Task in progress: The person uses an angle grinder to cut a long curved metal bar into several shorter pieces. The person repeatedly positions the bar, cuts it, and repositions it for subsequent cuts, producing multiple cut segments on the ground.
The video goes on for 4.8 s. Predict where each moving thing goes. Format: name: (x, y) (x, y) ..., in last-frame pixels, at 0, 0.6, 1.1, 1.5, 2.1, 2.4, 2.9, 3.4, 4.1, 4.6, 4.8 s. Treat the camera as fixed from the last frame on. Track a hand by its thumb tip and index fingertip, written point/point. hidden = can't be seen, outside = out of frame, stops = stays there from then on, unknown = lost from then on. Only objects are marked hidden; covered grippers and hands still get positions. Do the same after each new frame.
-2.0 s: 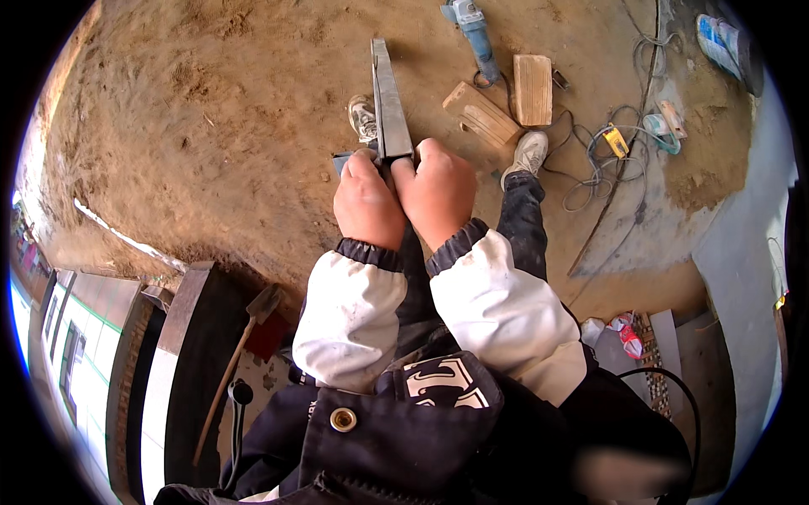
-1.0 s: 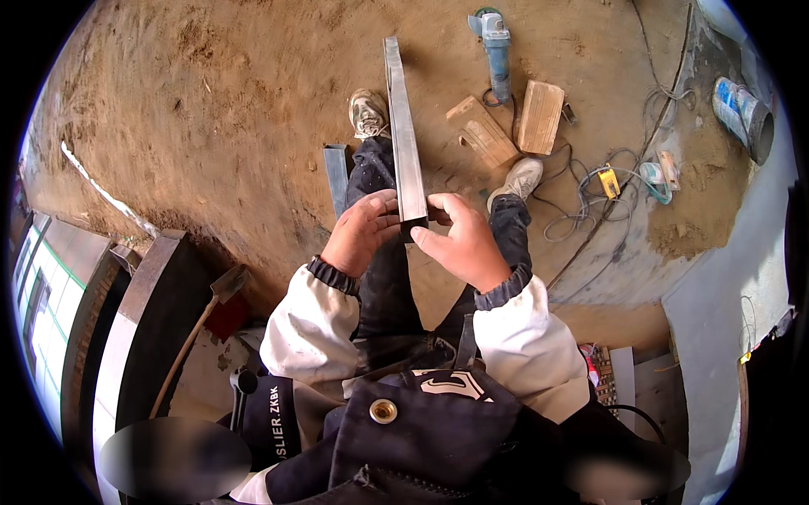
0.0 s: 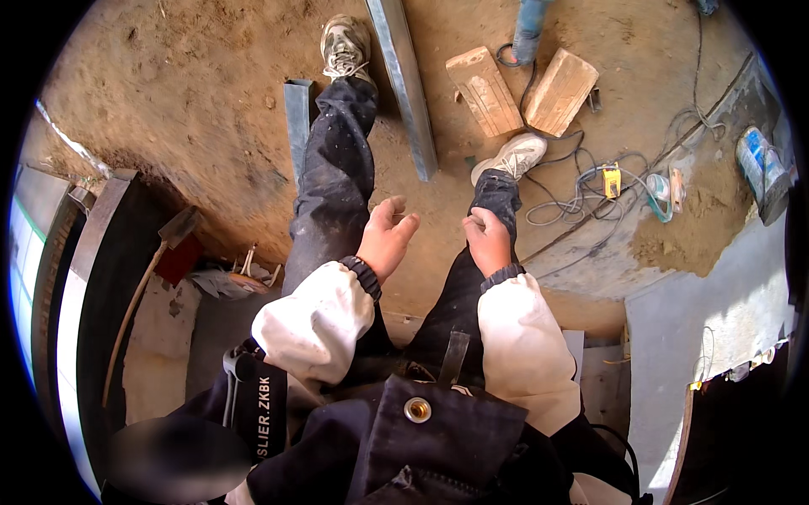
blue corded angle grinder: (530, 25) (518, 11) (510, 25) (425, 84) (465, 138) (446, 154) (438, 140) (439, 135) (435, 114) (438, 148) (438, 145)
left hand: (414, 216)/(404, 202) (489, 194)/(482, 173) (492, 184)/(482, 168) (491, 222)/(471, 177) (503, 240)/(474, 217) (476, 231)/(446, 215) (462, 200)/(431, 181) (457, 193)/(428, 175) (452, 175)/(424, 159) (460, 210)/(429, 195) (459, 209)/(429, 191)
right hand: (463, 220)/(472, 211) outside (526, 12)/outside (485, 147)/(508, 90) (480, 170)/(496, 145) (446, 165)/(460, 154) (431, 142)/(440, 142) (428, 132)/(438, 132) (423, 112)/(435, 112) (431, 151)/(440, 151) (433, 147)/(441, 150)

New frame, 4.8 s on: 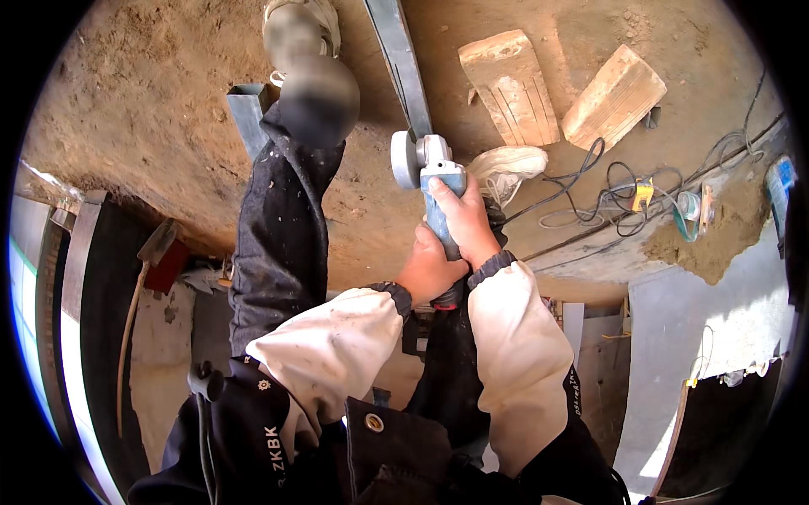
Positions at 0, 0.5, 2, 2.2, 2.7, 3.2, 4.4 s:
blue corded angle grinder: (440, 189) (442, 170) (502, 183) (470, 160) (459, 105) (392, 56) (369, 31)
left hand: (466, 260)/(427, 227) (470, 252)/(424, 204) (437, 327)/(430, 229) (435, 300)/(411, 212) (458, 218)/(412, 159) (412, 142)/(367, 86) (400, 103)/(371, 62)
right hand: (431, 179)/(442, 173) (435, 174)/(451, 147) (459, 190)/(513, 143) (430, 159)/(477, 106) (439, 69)/(457, 65) (372, 11)/(403, 30) outside

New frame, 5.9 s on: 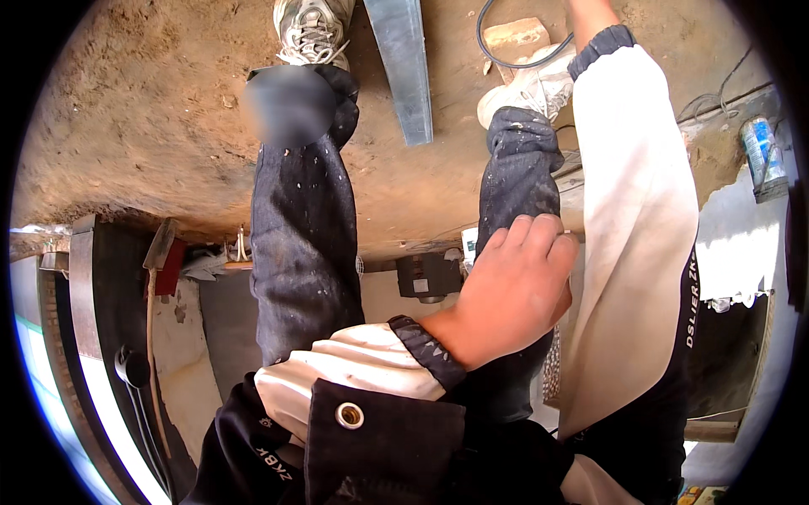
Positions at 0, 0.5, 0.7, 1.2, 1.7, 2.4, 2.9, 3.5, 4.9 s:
blue corded angle grinder: hidden hidden outside outside (469, 207) (424, 187) (416, 133) (419, 121) (488, 130)
left hand: (551, 280)/(566, 244) (526, 274)/(525, 265) (515, 282)/(516, 268) (460, 234)/(459, 224) (407, 244)/(456, 208) (396, 251)/(418, 225) (399, 177)/(421, 153) (404, 163)/(423, 144) (461, 125)/(484, 132)
right hand: outside (461, 95)/(474, 93) (475, 81)/(499, 77) outside (467, 246)/(474, 212) (435, 212)/(428, 187) (426, 160)/(416, 139) (425, 147)/(413, 122) (418, 282)/(424, 263)

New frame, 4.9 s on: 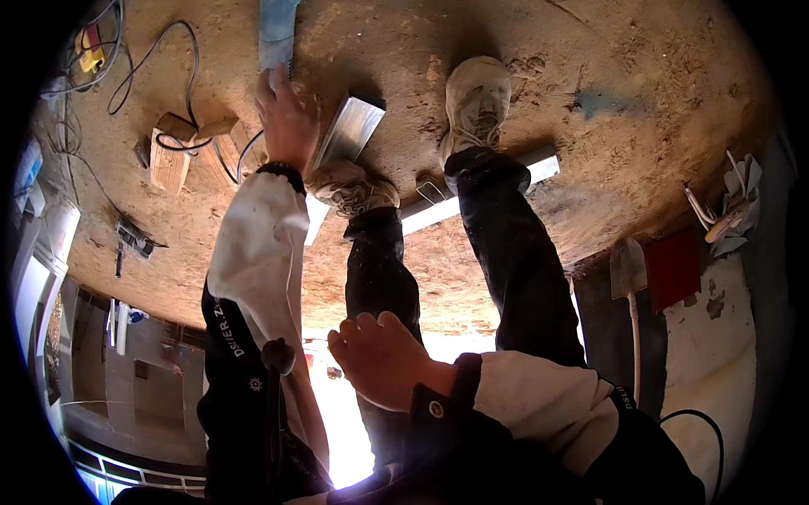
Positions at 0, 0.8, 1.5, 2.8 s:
long galvanized metal bar: (341, 149) (341, 149) (354, 162) (347, 174)
blue corded angle grinder: (277, 40) (225, 133) stops
left hand: (308, 92)/(276, 69) (352, 361)/(342, 353) (356, 365)/(349, 357) (361, 365)/(355, 358)
right hand: (353, 358)/(343, 336) (342, 212)/(334, 192) (354, 186)/(368, 174) (335, 182)/(327, 180)

